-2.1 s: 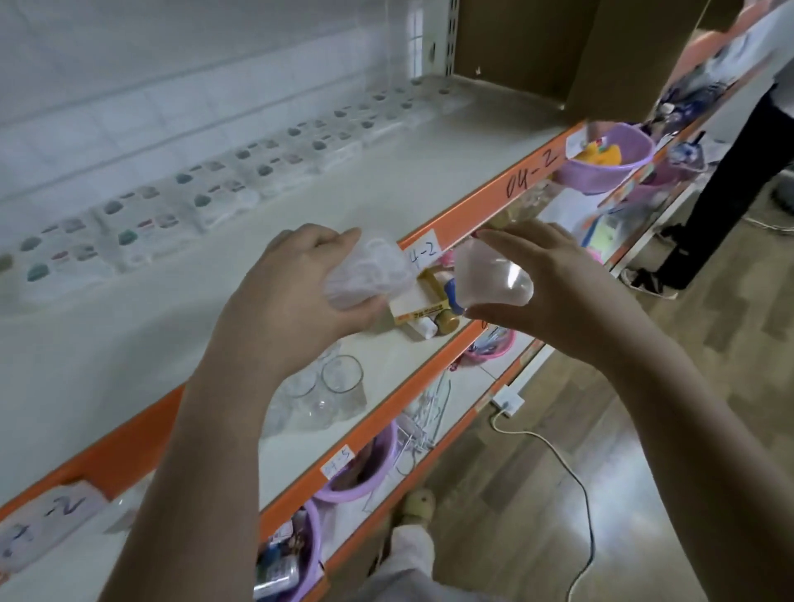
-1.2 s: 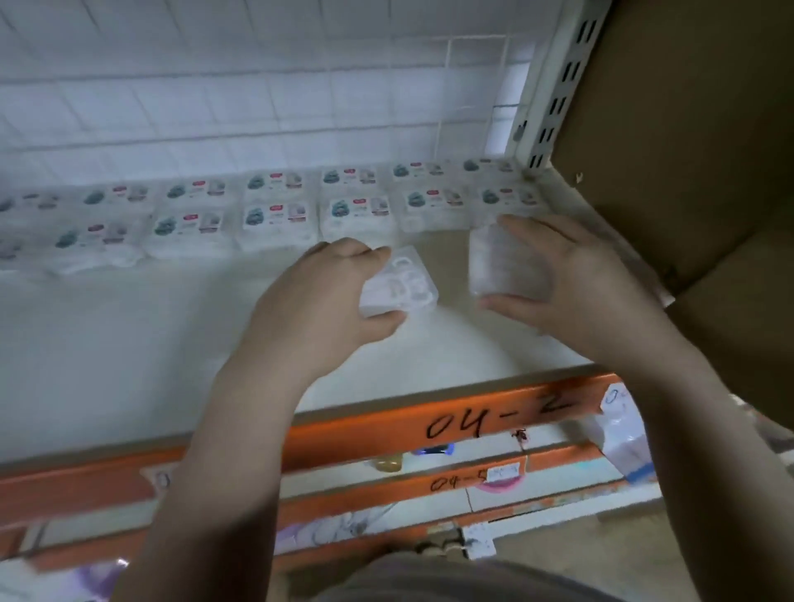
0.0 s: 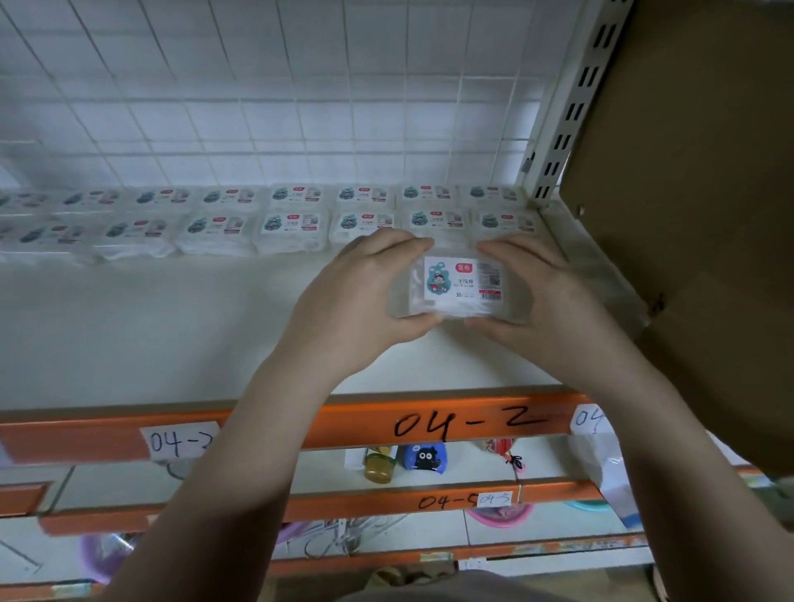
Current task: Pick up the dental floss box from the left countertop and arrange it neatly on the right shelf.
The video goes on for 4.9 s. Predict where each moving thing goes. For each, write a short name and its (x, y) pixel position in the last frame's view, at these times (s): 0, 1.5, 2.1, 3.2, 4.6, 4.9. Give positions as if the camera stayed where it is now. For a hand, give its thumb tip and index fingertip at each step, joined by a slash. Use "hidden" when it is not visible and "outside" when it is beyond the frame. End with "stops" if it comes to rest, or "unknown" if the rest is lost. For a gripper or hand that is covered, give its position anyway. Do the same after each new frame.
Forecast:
clear dental floss box: (459, 285) (502, 267) stops
clear dental floss box: (399, 295) (410, 268) (432, 258) (441, 254) stops
left hand: (444, 314)/(429, 228) (402, 293)/(397, 228) (416, 270)/(423, 234) outside outside outside
right hand: (469, 321)/(479, 246) (468, 303)/(480, 250) (506, 370)/(501, 355) (148, 369)/(145, 345) outside outside

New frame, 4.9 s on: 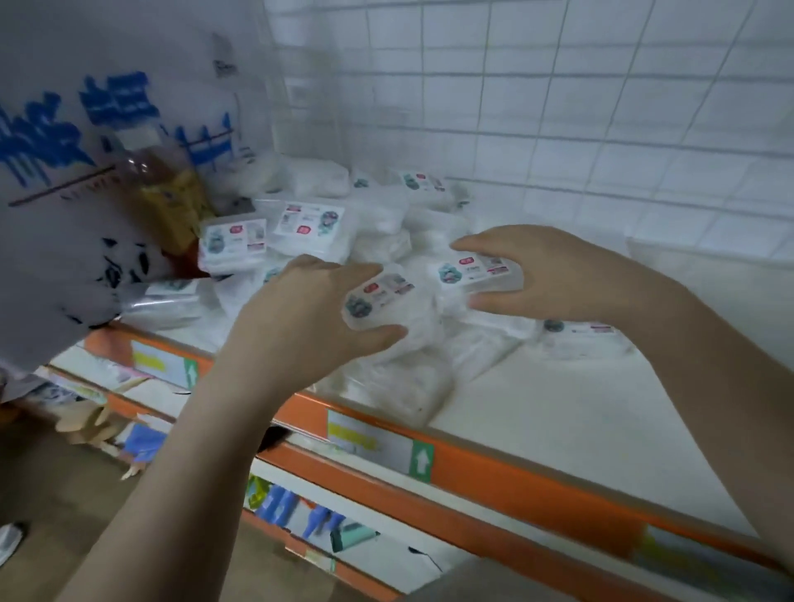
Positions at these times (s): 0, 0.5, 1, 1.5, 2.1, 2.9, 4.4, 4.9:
clear dental floss box: (478, 274) (536, 254) outside hidden hidden outside outside outside
clear dental floss box: (382, 299) (418, 277) (632, 375) outside outside outside outside outside
left hand: (402, 323)/(386, 262) (421, 307)/(423, 239) (632, 414)/(654, 347) unknown
right hand: (464, 299)/(442, 241) (503, 280)/(515, 219) outside unknown

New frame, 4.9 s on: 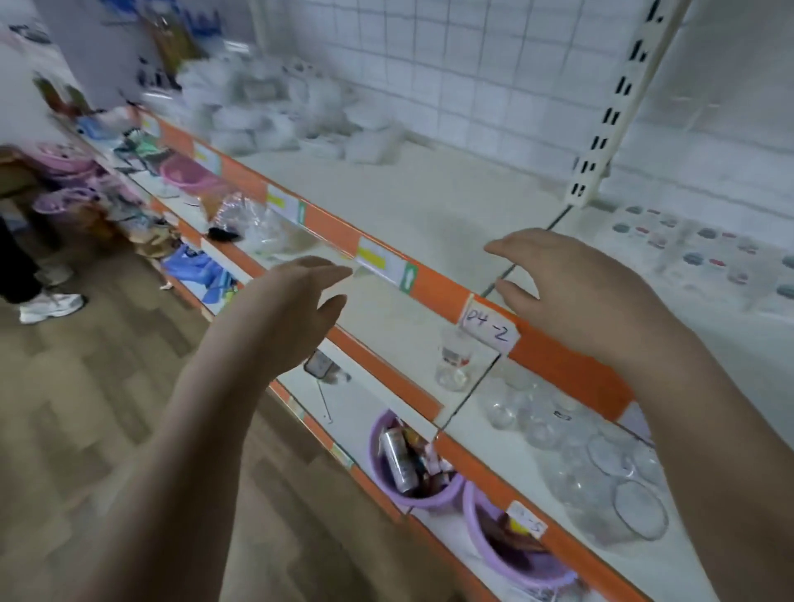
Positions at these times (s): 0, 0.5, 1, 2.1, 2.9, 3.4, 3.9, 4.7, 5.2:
clear dental floss box: (370, 148) (370, 148) (370, 148) (376, 136) (502, 431) outside outside outside outside
clear dental floss box: hidden (291, 124) (291, 124) (294, 115) (400, 280) (634, 374) outside outside outside
left hand: (343, 291)/(357, 257) (246, 185)/(258, 164) (272, 122)/(286, 100) (285, 130)/(314, 109) (386, 314)/(456, 273) (619, 420)/(693, 359) outside outside outside
right hand: (495, 273)/(477, 234) (340, 167)/(332, 146) (334, 102)/(331, 85) (338, 121)/(362, 100) (424, 380)/(507, 364) (736, 578)/outside outside outside outside

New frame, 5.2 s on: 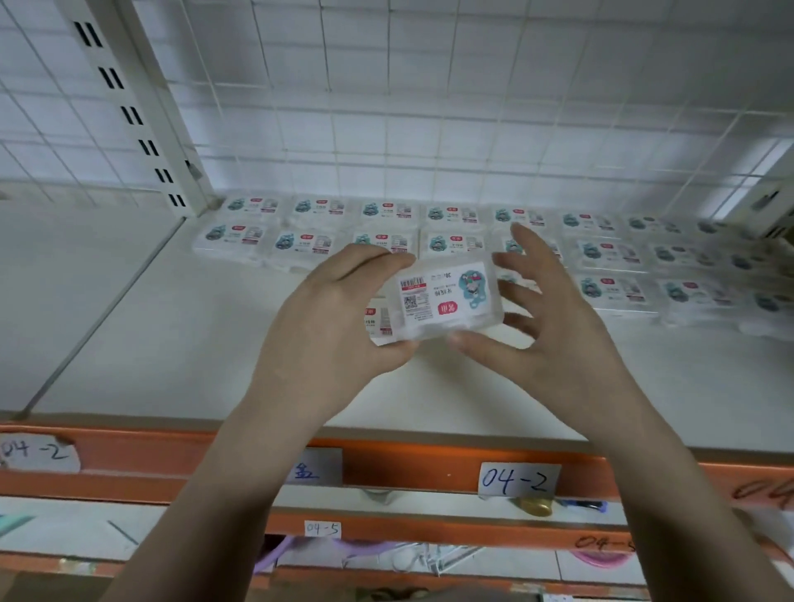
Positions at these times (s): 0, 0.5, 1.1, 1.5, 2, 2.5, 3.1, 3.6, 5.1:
clear dental floss box: (444, 297) (491, 301) (442, 314) (463, 289) (452, 290) (438, 287) stops
clear dental floss box: (380, 320) (384, 342) (384, 342) (355, 317) (376, 289) stops
left hand: (419, 339)/(404, 261) (446, 270)/(442, 242) (404, 286)/(422, 294) (366, 340)/(371, 281) (379, 309)/(381, 253) (333, 295)/(336, 259) outside outside outside
right hand: (449, 336)/(494, 221) (493, 260)/(484, 212) (446, 359)/(448, 263) (473, 314)/(450, 250) (465, 307)/(446, 264) (435, 291)/(416, 278) outside outside outside

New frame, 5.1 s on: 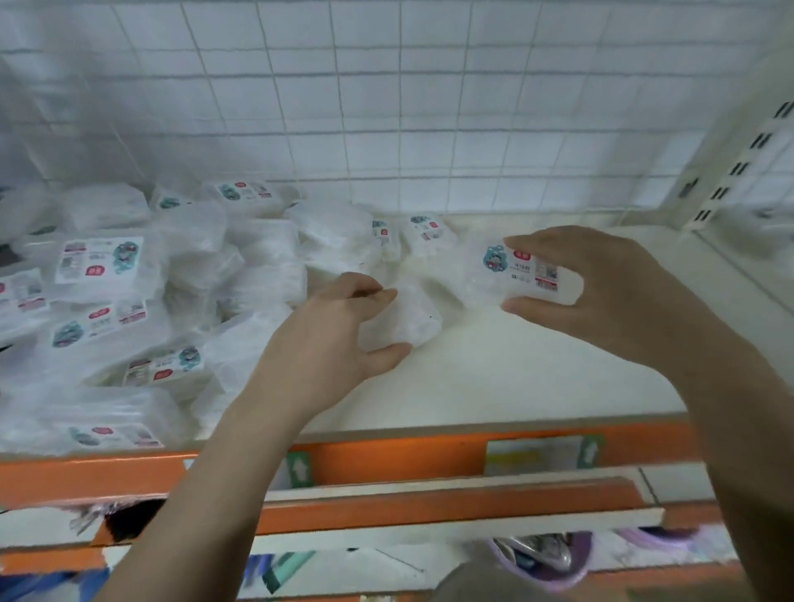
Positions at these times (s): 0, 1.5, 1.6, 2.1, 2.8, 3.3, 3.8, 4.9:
clear dental floss box: (521, 272) outside outside outside hidden hidden outside outside
clear dental floss box: (399, 318) outside outside outside outside outside outside outside
left hand: (410, 344)/(398, 285) outside outside outside outside outside outside outside
right hand: (504, 306)/(500, 240) outside outside outside outside outside outside outside

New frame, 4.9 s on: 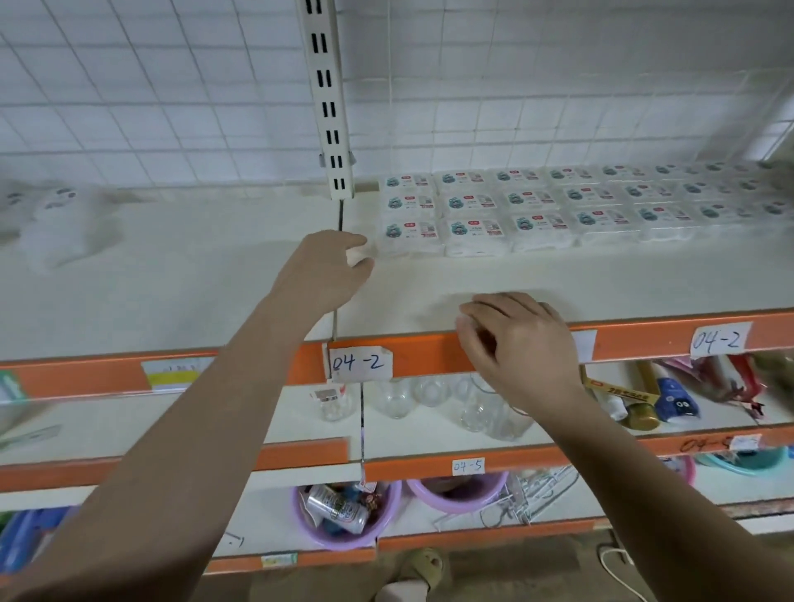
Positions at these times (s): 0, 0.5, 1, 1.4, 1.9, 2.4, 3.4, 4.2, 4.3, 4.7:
clear dental floss box: (56, 242) (56, 242) (56, 242) (39, 236) (55, 223) (190, 252) outside outside outside outside
clear dental floss box: hidden outside outside outside outside (71, 218) (760, 358) outside outside outside
left hand: (369, 251)/(366, 229) (55, 296)/(61, 273) outside outside outside (77, 246)/(100, 176) (771, 402)/(790, 295) outside outside outside
right hand: (465, 315)/(465, 317) (216, 255)/(239, 263) outside/(26, 193) outside/(36, 216) (23, 230)/(47, 206) (136, 248)/(178, 207) outside outside outside outside

